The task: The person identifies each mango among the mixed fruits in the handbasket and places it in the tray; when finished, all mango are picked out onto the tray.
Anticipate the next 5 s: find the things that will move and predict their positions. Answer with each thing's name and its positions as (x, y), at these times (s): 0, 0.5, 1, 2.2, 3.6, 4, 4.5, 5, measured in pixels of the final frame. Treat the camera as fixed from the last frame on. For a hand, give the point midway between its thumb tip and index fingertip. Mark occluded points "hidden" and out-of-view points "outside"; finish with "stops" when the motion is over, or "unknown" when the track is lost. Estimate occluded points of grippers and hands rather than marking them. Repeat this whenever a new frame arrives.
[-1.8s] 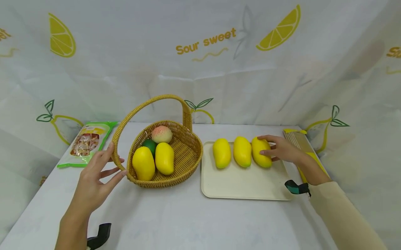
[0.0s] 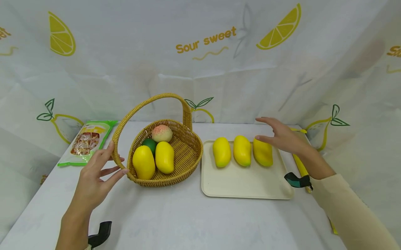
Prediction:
right hand: (261, 129) (245, 127) (225, 129) (184, 141) (164, 143) (164, 144) (165, 146) (165, 148)

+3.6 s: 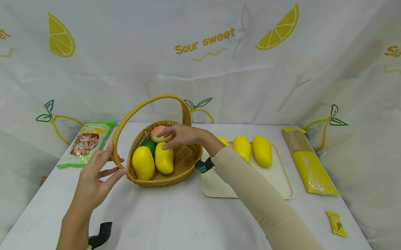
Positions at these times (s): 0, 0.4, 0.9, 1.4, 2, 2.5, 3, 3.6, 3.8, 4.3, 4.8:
yellow mango: (164, 158) (164, 158) (164, 158) (164, 158) (164, 159) (166, 160) (166, 158) (170, 150) (169, 146) (173, 137) (186, 135)
right hand: (163, 143) (164, 144) (165, 147) (164, 149) (162, 152) (163, 154) (163, 152) (167, 143) (168, 138) (172, 129) (187, 125)

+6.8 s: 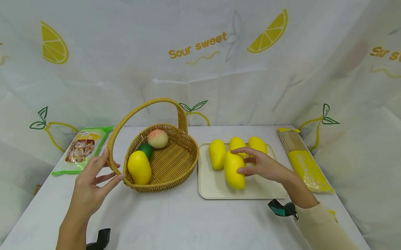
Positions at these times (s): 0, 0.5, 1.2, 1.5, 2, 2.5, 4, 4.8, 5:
yellow mango: (235, 169) (233, 176) stops
right hand: (239, 162) (237, 168) (236, 172) (236, 172) (236, 170) (236, 170) (228, 147) (202, 145) (197, 147)

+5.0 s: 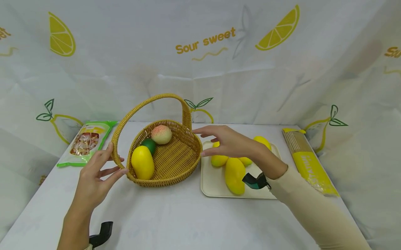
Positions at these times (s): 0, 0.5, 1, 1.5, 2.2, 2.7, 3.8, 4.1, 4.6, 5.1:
right hand: (201, 144) (185, 150) (175, 152) (163, 154) (148, 159) (142, 153) (139, 150) (140, 152) (142, 155) (141, 158)

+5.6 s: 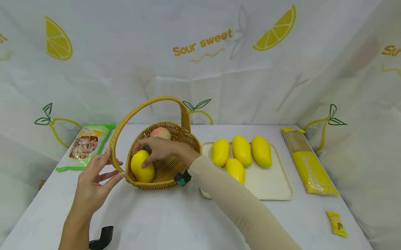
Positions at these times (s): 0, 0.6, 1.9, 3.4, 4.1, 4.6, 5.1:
yellow mango: (142, 166) (143, 166) (172, 142) (256, 151) (261, 168) (260, 176) (260, 179)
right hand: (141, 161) (142, 163) (177, 132) (266, 142) (269, 163) (267, 170) (266, 172)

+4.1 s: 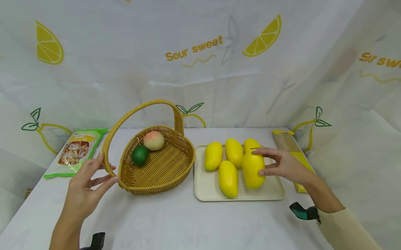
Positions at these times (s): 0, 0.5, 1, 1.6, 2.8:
yellow mango: (253, 169) (253, 177) (253, 180) stops
right hand: (261, 164) (259, 171) (258, 173) (256, 173) (260, 173)

